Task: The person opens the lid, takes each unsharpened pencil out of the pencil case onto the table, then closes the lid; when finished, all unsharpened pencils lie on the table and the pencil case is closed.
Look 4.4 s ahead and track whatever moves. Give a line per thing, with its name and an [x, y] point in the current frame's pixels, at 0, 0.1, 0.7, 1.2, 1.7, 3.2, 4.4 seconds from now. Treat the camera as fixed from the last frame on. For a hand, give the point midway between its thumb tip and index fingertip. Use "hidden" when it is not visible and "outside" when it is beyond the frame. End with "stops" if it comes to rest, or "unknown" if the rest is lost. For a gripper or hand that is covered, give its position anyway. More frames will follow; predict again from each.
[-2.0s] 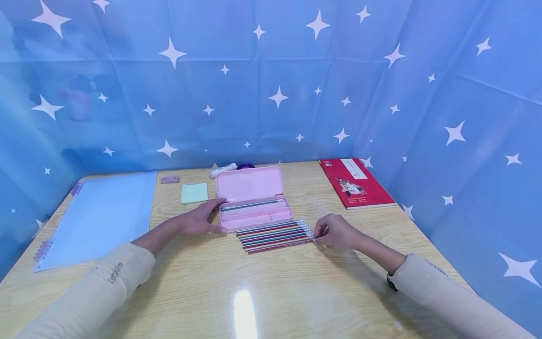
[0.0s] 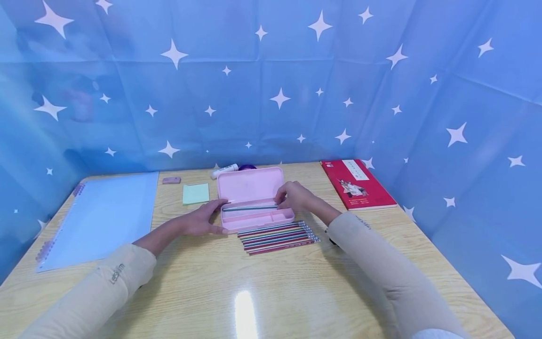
green striped pencil: [252, 208] [253, 208] [255, 207] [257, 211] [270, 209] [284, 253] [287, 251]
right hand: [284, 206] [284, 206] [285, 204] [289, 207] [302, 205] [324, 247] [322, 235]

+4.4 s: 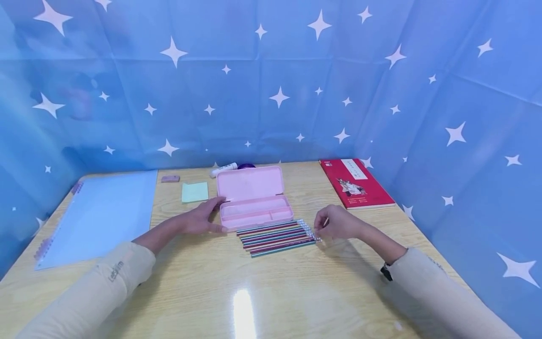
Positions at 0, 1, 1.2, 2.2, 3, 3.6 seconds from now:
pink pencil case: [253, 199] [254, 198] [254, 198] [258, 208] stops
right hand: [321, 234] [290, 201] [289, 200] [291, 201] stops

